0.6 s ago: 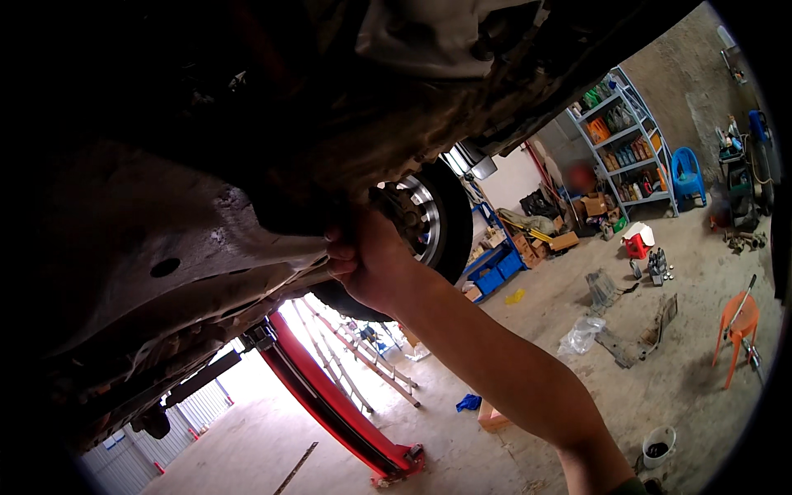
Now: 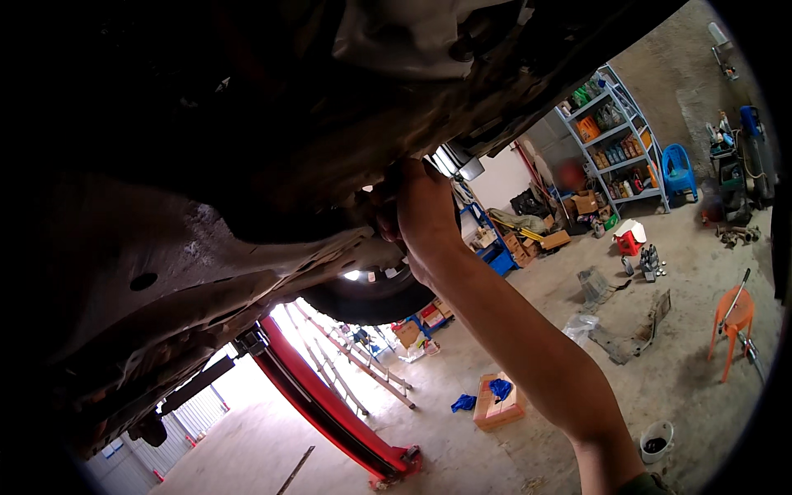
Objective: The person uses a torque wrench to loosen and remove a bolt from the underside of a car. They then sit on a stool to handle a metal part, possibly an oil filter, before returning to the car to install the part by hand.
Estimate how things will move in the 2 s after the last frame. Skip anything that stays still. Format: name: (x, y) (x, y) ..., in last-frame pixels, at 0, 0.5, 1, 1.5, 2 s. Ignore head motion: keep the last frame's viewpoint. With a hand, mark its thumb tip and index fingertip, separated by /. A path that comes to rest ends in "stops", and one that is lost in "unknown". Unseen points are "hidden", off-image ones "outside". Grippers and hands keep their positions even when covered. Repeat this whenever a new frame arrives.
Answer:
left hand: outside outside outside (537, 489)/(543, 494) (632, 493)/outside
right hand: (407, 153)/(388, 177) (422, 153)/(400, 173) (454, 124)/(434, 137) (509, 250)/(506, 258) unknown

